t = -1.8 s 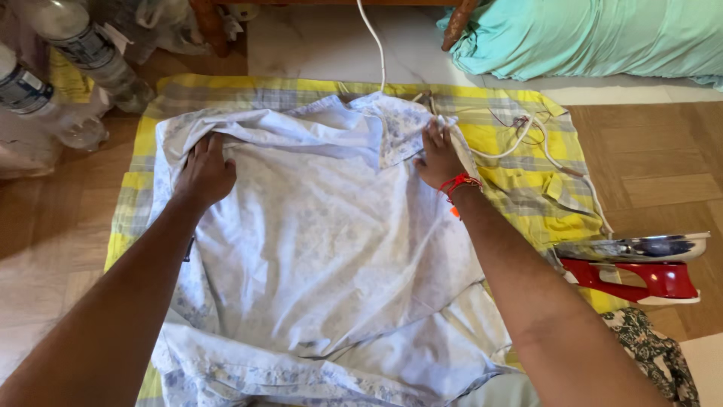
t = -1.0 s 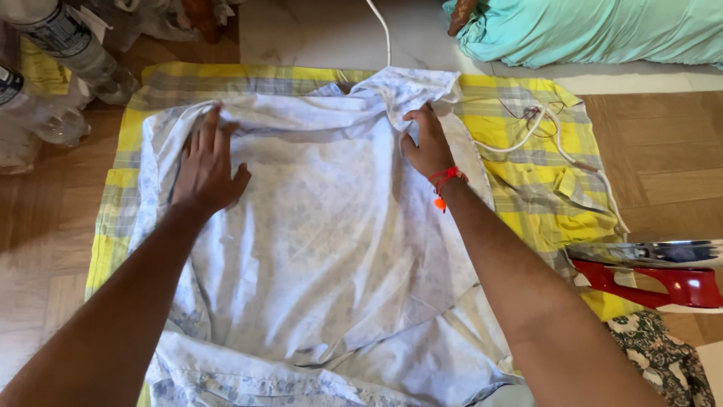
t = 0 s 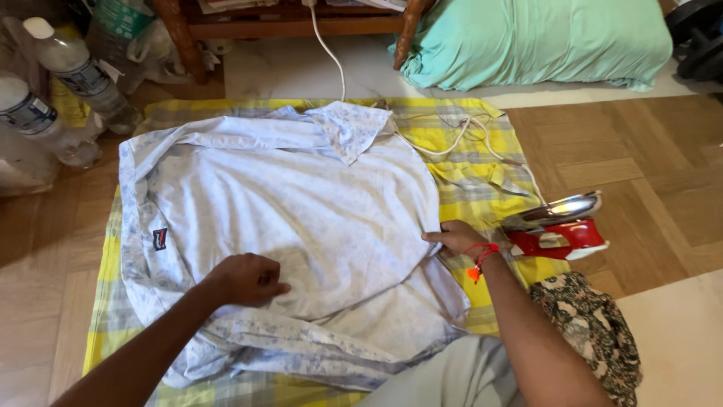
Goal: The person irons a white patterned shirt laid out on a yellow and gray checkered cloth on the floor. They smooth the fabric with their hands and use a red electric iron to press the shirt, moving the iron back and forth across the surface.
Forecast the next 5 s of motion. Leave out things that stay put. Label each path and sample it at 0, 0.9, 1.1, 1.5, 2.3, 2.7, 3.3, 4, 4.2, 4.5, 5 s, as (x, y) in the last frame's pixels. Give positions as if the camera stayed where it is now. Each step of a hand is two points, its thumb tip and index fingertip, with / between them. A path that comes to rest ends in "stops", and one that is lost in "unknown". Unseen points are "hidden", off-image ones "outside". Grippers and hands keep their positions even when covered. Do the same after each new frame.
white patterned shirt: (288, 240) (301, 255) (298, 254) (300, 257) (309, 256) (309, 256) (302, 253) (301, 259) (299, 264) (301, 262) (296, 257)
left hand: (286, 289)/(266, 289) (270, 342)/(250, 319) (253, 362)/(247, 329) (241, 357)/(230, 342) (217, 364)/(194, 351) (249, 344)/(237, 280) (284, 339)/(261, 262) (298, 335)/(289, 310) (314, 354)/(317, 340) (313, 358)/(313, 344) (295, 294)/(277, 247)
right hand: (423, 236)/(435, 242) (445, 296)/(444, 282) (451, 300)/(455, 291) (464, 315)/(465, 318) (468, 309)/(471, 305) (454, 263)/(448, 255) (461, 232)/(469, 236) (463, 280)/(466, 274) (470, 303)/(465, 279) (484, 300)/(496, 292) (382, 230)/(387, 205)

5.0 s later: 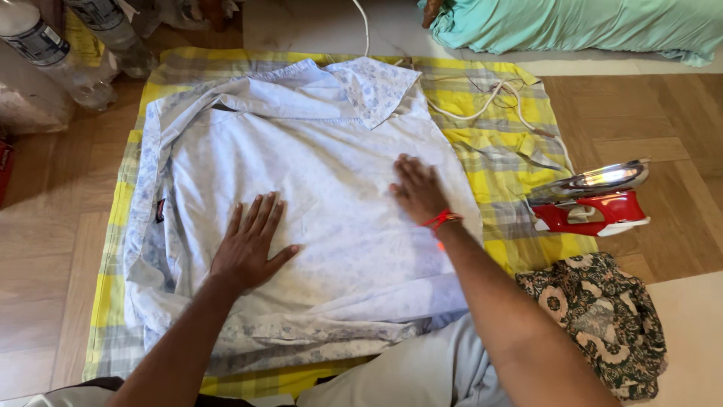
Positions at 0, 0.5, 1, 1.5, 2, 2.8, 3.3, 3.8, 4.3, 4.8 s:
left hand: (298, 248)/(279, 200) (272, 196)/(252, 173) (236, 142)/(226, 126) (217, 118)/(201, 111) (224, 116)/(203, 93) (195, 129)/(188, 130) (271, 151)/(259, 122) (300, 187)/(295, 160) (307, 211)/(287, 178) (312, 214)/(293, 178)
right hand: (391, 189)/(397, 164) (425, 147)/(428, 134) (421, 113)/(432, 109) (433, 99)/(434, 99) (431, 100)/(436, 98) (375, 133)/(386, 108) (318, 180)/(326, 150) (338, 188)/(353, 154) (421, 181)/(452, 159) (419, 206)/(451, 187)

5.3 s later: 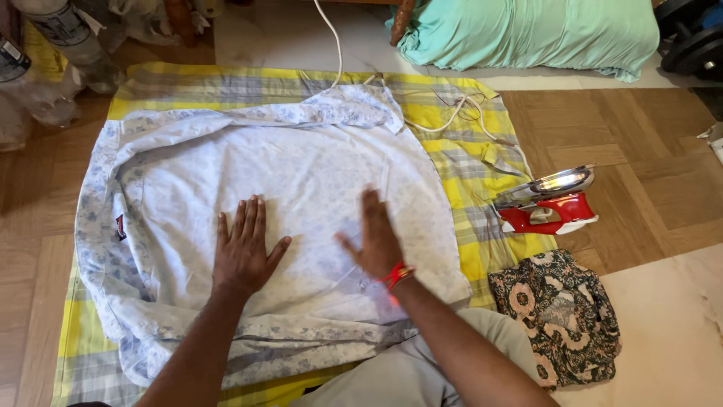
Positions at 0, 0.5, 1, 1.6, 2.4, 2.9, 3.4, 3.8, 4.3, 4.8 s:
white patterned shirt: (271, 232) (272, 229) (269, 230) (276, 223) (282, 214) (281, 220) (271, 228) (270, 217) (328, 219) (326, 216)
red electric iron: (546, 203) (546, 203) (546, 203) (546, 203) (546, 203) (546, 203) (546, 203) (546, 203) (565, 203) (571, 203)
left hand: (288, 239)/(259, 200) (195, 224)/(161, 202) (223, 235)/(191, 201) (293, 281)/(281, 236) (285, 306)/(265, 222) (279, 303)/(260, 217) (277, 309)/(258, 225) (299, 297)/(277, 244) (344, 309)/(358, 225) (346, 311)/(361, 227)
right hand: (340, 237)/(367, 196) (375, 222)/(407, 195) (376, 221)/(406, 195) (307, 282)/(316, 228) (326, 277)/(360, 211) (326, 285)/(357, 210) (363, 264)/(378, 218) (478, 222)/(471, 223) (534, 226)/(551, 225) (548, 215)/(552, 213)

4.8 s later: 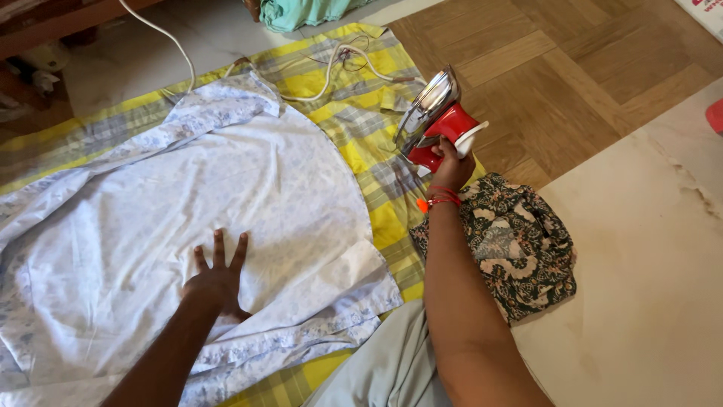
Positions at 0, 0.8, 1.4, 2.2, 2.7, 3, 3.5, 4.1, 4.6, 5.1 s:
white patterned shirt: (192, 243) (177, 257) (165, 268) (157, 267) (160, 267) (158, 272) (154, 269) (157, 270) (154, 277) (164, 271)
red electric iron: (441, 124) (256, 177) (230, 250) (171, 300) (189, 297) (169, 317) (118, 350) (71, 385) (52, 386) (52, 389)
left hand: (251, 324)/(245, 235) (243, 315)/(187, 249) (189, 362)/(119, 307) (181, 365)/(111, 311) (173, 366)/(98, 325) (133, 371)/(102, 325) (117, 394)/(42, 347) outside/(9, 353) outside/(4, 361) outside/(10, 354)
right hand: (445, 140)/(450, 136) (265, 162)/(280, 155) (245, 230)/(255, 225) (196, 277)/(203, 270) (219, 268)/(227, 261) (199, 293)/(214, 279) (130, 341)/(157, 316) (94, 375)/(126, 343) (68, 376)/(103, 344) (71, 378)/(98, 345)

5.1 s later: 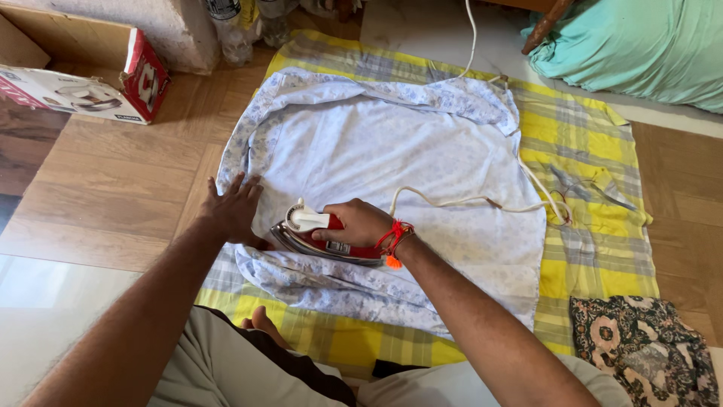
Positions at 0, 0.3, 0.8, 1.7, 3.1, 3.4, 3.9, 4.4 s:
red electric iron: (325, 235) (322, 228) (324, 221) (308, 214) (320, 159) (331, 136) (335, 159) (329, 167)
left hand: (270, 256)/(257, 184) (271, 252)/(257, 182) (261, 257)/(253, 173) (262, 259)/(250, 177) (266, 258)/(248, 173) stops
right hand: (317, 234)/(332, 223) (309, 226)/(326, 216) (311, 209)/(327, 198) (292, 210)/(307, 199) (307, 135)/(326, 136) (318, 108)/(336, 114) (323, 130)/(338, 141) (317, 133)/(331, 147)

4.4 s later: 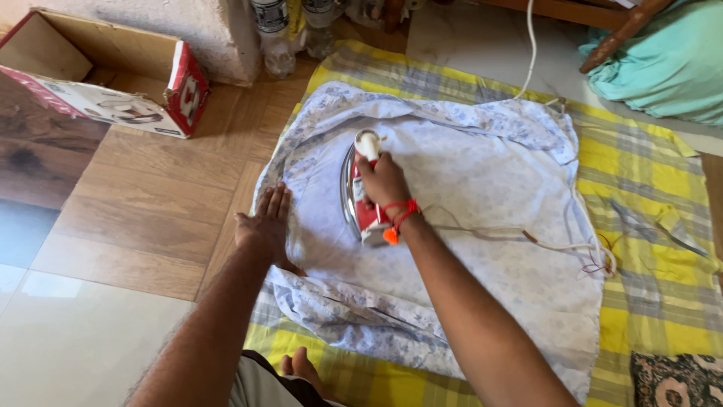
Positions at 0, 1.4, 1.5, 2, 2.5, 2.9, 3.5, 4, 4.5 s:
white patterned shirt: (435, 233) (432, 222) (430, 220) (424, 222) (427, 226) (432, 234) (430, 233) stops
red electric iron: (368, 190) (363, 146) (361, 136) (351, 145) (344, 170) (344, 171) (335, 187) (334, 193) (342, 192)
left hand: (303, 281)/(286, 189) (317, 162)/(319, 110) (315, 176)/(318, 112) (302, 183)/(316, 121) (283, 208)/(300, 199) (274, 213)/(288, 207) (290, 247)/(284, 233) (274, 258)/(285, 246) (268, 268)/(283, 259)
right hand: (359, 155)/(371, 169) (351, 105)/(364, 122) (350, 96)/(362, 111) (343, 105)/(347, 125) (344, 126)/(343, 139) (345, 128)/(348, 143) (334, 141)/(335, 154) (333, 150)/(336, 160) (333, 148)/(335, 164)

